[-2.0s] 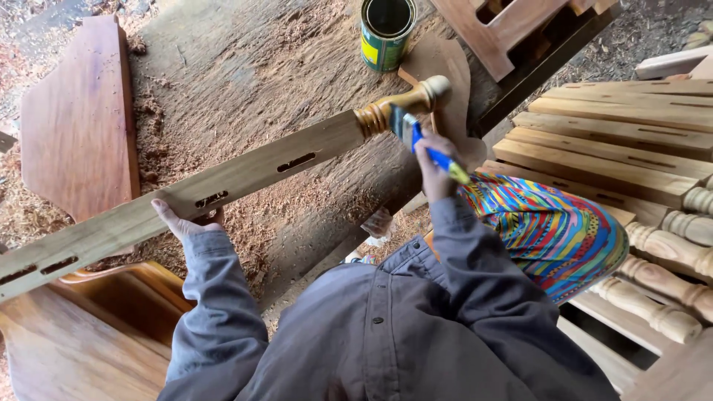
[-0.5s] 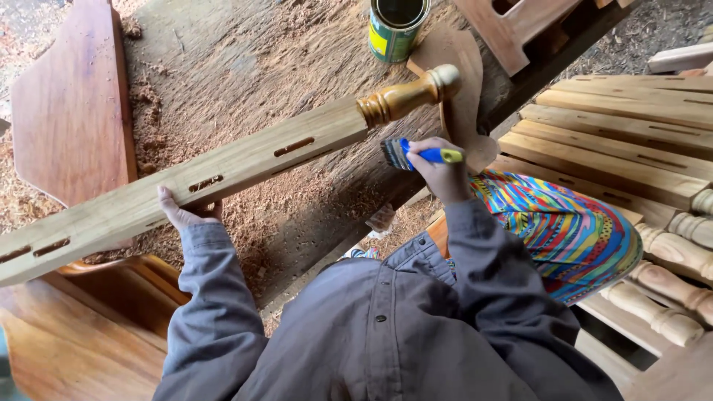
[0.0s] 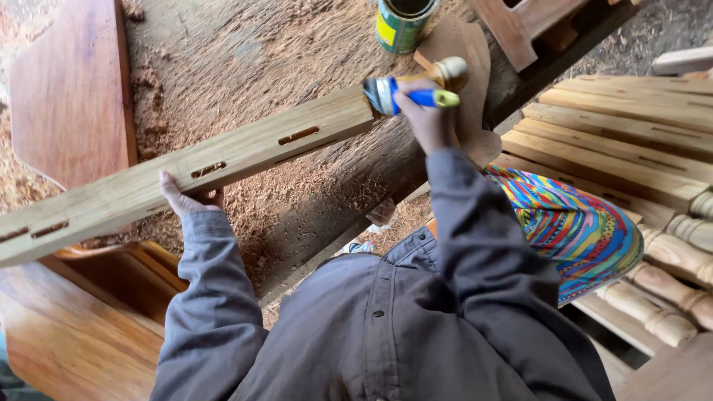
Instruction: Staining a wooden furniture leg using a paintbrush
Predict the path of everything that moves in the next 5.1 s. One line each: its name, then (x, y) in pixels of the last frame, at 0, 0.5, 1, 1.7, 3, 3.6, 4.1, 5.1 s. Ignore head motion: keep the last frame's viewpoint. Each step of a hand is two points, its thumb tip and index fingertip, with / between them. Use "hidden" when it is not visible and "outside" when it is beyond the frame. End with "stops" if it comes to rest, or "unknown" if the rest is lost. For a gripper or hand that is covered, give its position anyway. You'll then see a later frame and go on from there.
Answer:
paintbrush with blue and yellow handle: (408, 97) (416, 112) (438, 129) (447, 116) (426, 144) (421, 104) (426, 154) (487, 80)
left hand: (160, 169)/(182, 174) (157, 178)/(172, 180) (155, 178)/(182, 211) (172, 173)/(192, 211) (168, 175)/(191, 211) (174, 171)/(185, 178) (157, 185)/(181, 201) (172, 170)/(186, 202)
right hand: (398, 90)/(403, 90) (406, 112)/(413, 110) (432, 127)/(440, 122) (442, 112)/(448, 106) (419, 138)/(424, 135) (412, 99)/(418, 97) (421, 150)/(429, 148) (481, 74)/(489, 69)

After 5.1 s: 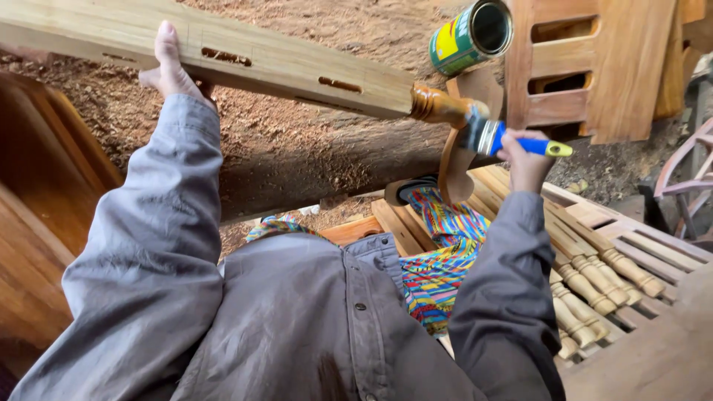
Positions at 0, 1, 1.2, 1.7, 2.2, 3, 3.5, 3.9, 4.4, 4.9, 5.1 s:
square wooden furniture leg with slots and turned end: (236, 58) (241, 72) (238, 75) (241, 81) (242, 84) (247, 84) (242, 86) (243, 88) (238, 89) (239, 97) (242, 98)
paintbrush with blue and yellow handle: (510, 140) (529, 103) (531, 86) (526, 93) (544, 96) (522, 162) (533, 95) (532, 100) (524, 67) (526, 102) (546, 104)
left hand: (174, 26)/(144, 72) (175, 62)/(184, 64) (169, 72)/(177, 63) (177, 86)/(180, 89) (176, 93)/(179, 86) (175, 92)/(179, 82) (174, 98)/(178, 89) (175, 99)/(181, 87) (176, 98)/(178, 102) (167, 108)/(181, 83) (161, 114)/(188, 85)
right hand: (508, 133)/(517, 133) (523, 100)/(529, 94) (519, 81)/(531, 78) (516, 87)/(525, 84) (531, 92)/(538, 87) (516, 151)/(525, 150) (521, 91)/(532, 89) (526, 87)/(533, 86) (510, 69)/(517, 66) (523, 91)/(531, 89) (541, 96)/(549, 97)

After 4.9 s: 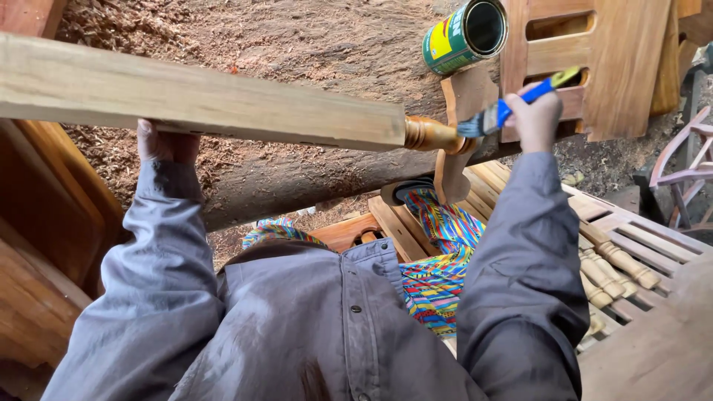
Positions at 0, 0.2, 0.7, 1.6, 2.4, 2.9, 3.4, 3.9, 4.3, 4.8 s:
square wooden furniture leg with slots and turned end: (221, 107) (223, 110) (234, 116) (227, 118) (230, 117) (233, 102) (226, 100) (225, 76) (223, 69) (221, 76)
paintbrush with blue and yellow handle: (514, 105) (534, 107) (550, 122) (517, 97) (543, 161) (530, 172) (531, 172) (504, 168) (505, 167) (522, 170)
left hand: (145, 123)/(160, 95) (137, 132)/(166, 99) (169, 120)/(169, 108) (161, 138)/(166, 117) (161, 130)/(161, 102) (164, 105)/(143, 97) (125, 115)/(160, 57) (122, 61)/(128, 40) (132, 56)/(137, 34) (121, 73)/(145, 46)
right hand: (510, 94)/(518, 92) (529, 99)/(536, 100) (548, 107)/(558, 115) (508, 91)/(516, 92) (542, 152)/(552, 157) (534, 169)/(540, 179) (540, 172)/(548, 181) (507, 159)/(515, 166) (509, 156)/(518, 165) (530, 166)/(537, 174)

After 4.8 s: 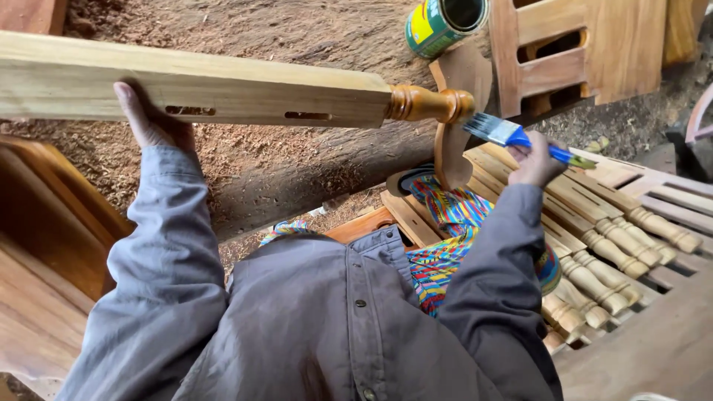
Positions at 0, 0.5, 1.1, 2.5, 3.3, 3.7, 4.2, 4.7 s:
square wooden furniture leg with slots and turned end: (205, 90) (198, 85) (196, 84) (205, 87) (199, 83) (229, 67) (328, 33) (334, 44)
paintbrush with blue and yellow handle: (524, 139) (383, 166) (342, 140) (516, 125) (348, 151) (428, 160) (663, 119) (628, 115)
left hand: (108, 102)/(131, 73) (111, 81)/(123, 62) (104, 70)/(116, 55) (133, 64)/(146, 76) (137, 61)/(134, 86) (152, 58)/(180, 59) (229, 41)/(272, 35) (247, 55)/(272, 43)
right hand: (531, 134)/(540, 141) (395, 158)/(390, 140) (357, 130)/(353, 127) (533, 132)/(531, 134) (360, 140)/(356, 136) (445, 129)/(447, 124) outside outside/(712, 36)

